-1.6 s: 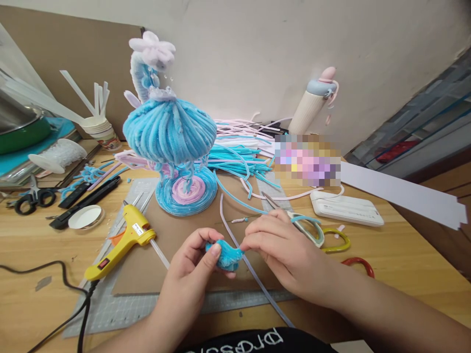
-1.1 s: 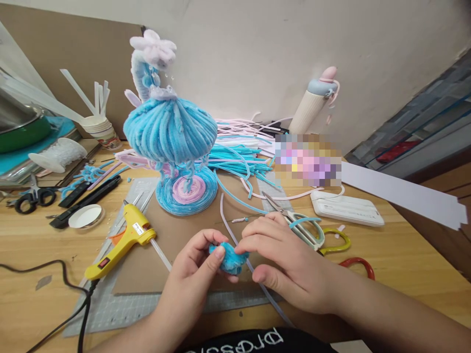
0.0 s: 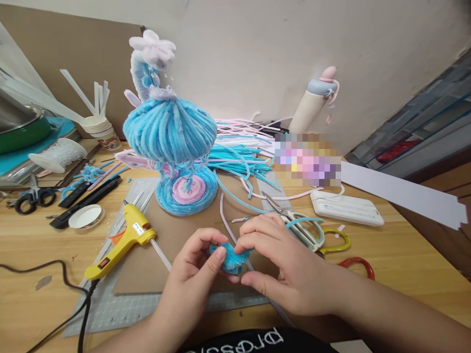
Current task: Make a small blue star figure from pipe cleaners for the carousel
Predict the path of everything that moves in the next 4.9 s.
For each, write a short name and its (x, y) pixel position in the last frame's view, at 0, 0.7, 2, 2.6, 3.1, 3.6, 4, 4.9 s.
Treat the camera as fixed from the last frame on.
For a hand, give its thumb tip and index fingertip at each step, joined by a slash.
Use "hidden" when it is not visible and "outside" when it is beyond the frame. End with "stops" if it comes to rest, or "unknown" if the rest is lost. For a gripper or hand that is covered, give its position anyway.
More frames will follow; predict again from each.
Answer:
blue pipe cleaner star with trailing stem: (232, 260) (233, 260) (231, 255) (225, 259) (228, 246) (233, 247) stops
left hand: (228, 247)/(228, 242) (230, 247)/(230, 244) (228, 257)/(229, 253) (212, 279)/(239, 290) (223, 246)/(214, 232) (223, 246)/(220, 234) (230, 255)/(227, 237) (220, 247)/(219, 240)
right hand: (245, 275)/(237, 258) (247, 274)/(238, 257) (251, 269)/(243, 253) (241, 261)/(258, 278) (239, 253)/(237, 245) (243, 240)/(236, 241) (246, 240)/(236, 238) (247, 240)/(240, 237)

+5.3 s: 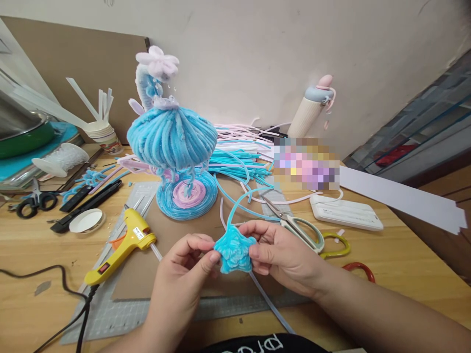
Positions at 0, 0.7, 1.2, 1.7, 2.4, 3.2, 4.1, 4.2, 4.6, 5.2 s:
left hand: (221, 251)/(214, 251) (220, 251)/(214, 248) (220, 252)/(219, 259) (224, 247)/(223, 256) (226, 249)/(225, 262) (227, 248)/(227, 266) (222, 252)/(225, 246) (222, 253)/(225, 246) (220, 255)/(229, 253) (231, 270)/(233, 247)

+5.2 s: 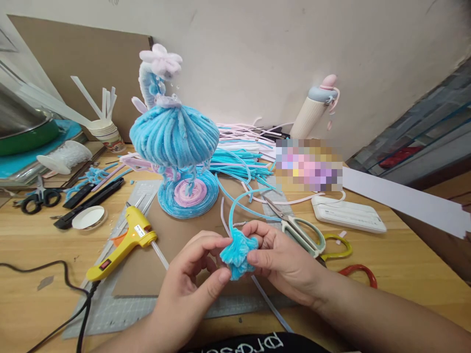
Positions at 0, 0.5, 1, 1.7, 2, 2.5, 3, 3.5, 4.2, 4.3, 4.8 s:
blue pipe cleaner star with trailing stem: (238, 254) (231, 248) (230, 250) (242, 269) (241, 269) (238, 267) (233, 262) (234, 261) (231, 256) stops
left hand: (231, 269)/(234, 246) (230, 263)/(223, 236) (233, 264)/(225, 237) (242, 285)/(244, 260) (240, 290)/(233, 261) (241, 284)/(228, 255) (235, 278)/(224, 251) (237, 277)/(225, 252) (235, 272)/(224, 247) stops
right hand: (245, 258)/(243, 237) (242, 250)/(237, 239) (237, 261)/(240, 248) (256, 244)/(244, 239) (254, 250)/(242, 243) (253, 249)/(242, 244) (248, 246)/(241, 235) (253, 243)/(241, 242) (245, 262)/(243, 230) (244, 262)/(242, 232) (244, 263)/(240, 239)

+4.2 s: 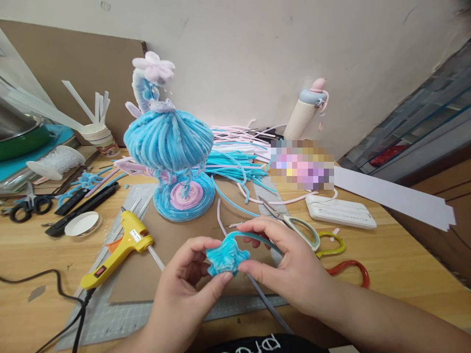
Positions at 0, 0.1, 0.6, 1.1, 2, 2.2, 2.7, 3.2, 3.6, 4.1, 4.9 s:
blue pipe cleaner star with trailing stem: (227, 257) (227, 256) (226, 257) (226, 253) (228, 260) (228, 260) (230, 262) (232, 264) (241, 275) (240, 275) (233, 263)
left hand: (232, 273)/(220, 248) (230, 269)/(220, 246) (232, 270)/(219, 247) (229, 267)/(215, 245) (230, 275)/(215, 246) (231, 274)/(216, 245) (233, 277)/(217, 249) (234, 280)/(220, 254) (242, 292)/(236, 264) (239, 294)/(237, 265) (239, 281)/(233, 250)
right hand: (241, 262)/(239, 231) (241, 262)/(238, 233) (241, 263)/(236, 240) (243, 258)/(236, 243) (252, 259)/(237, 255) (251, 263)/(236, 257) (250, 272)/(243, 260) (252, 264)/(246, 253) (249, 257)/(248, 256) (248, 268)/(248, 258) (240, 271)/(235, 264)

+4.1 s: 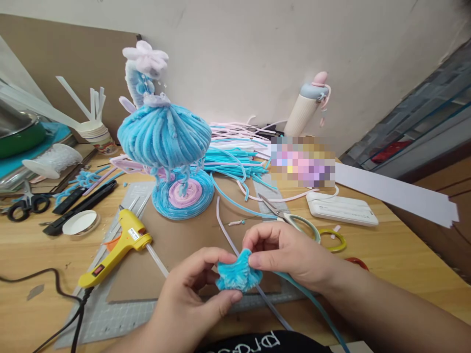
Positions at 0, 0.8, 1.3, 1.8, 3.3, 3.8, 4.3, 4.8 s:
blue pipe cleaner star with trailing stem: (238, 274) (231, 262) (231, 261) (231, 264) (218, 246) (207, 234) (227, 241) (230, 250)
left hand: (238, 293)/(235, 264) (238, 280)/(231, 248) (235, 283)/(231, 239) (241, 285)/(235, 246) (226, 261)/(218, 227) (220, 256)/(201, 210) (233, 254)/(224, 217) (235, 271)/(229, 230)
right hand: (247, 267)/(246, 257) (238, 271)/(234, 263) (236, 274)/(229, 269) (234, 272)/(228, 270) (265, 211)/(258, 201) (265, 244)/(247, 245) (254, 248)/(239, 217) (255, 245)/(246, 235)

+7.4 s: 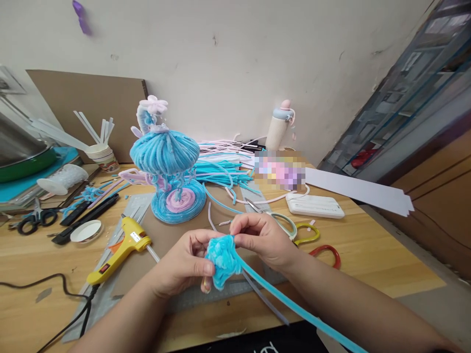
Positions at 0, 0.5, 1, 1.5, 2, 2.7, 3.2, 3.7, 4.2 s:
blue pipe cleaner star with trailing stem: (223, 260) (223, 259) (217, 230) (218, 230) (221, 225) (228, 236) (228, 238) (225, 225) (217, 234)
left hand: (215, 269)/(231, 242) (215, 268)/(230, 243) (221, 247)/(215, 218) (220, 248)/(212, 218) (222, 247)/(217, 216) (214, 234)/(214, 227) (214, 235)/(218, 232) (215, 232)/(216, 214) (213, 235)/(221, 230)
right hand: (231, 240)/(233, 236) (231, 240)/(233, 237) (226, 228)/(222, 228) (255, 207)/(230, 224) (230, 227)/(225, 227) (235, 223)/(227, 231) (235, 237)/(232, 235) (231, 234)/(230, 227) (226, 248)/(225, 235)

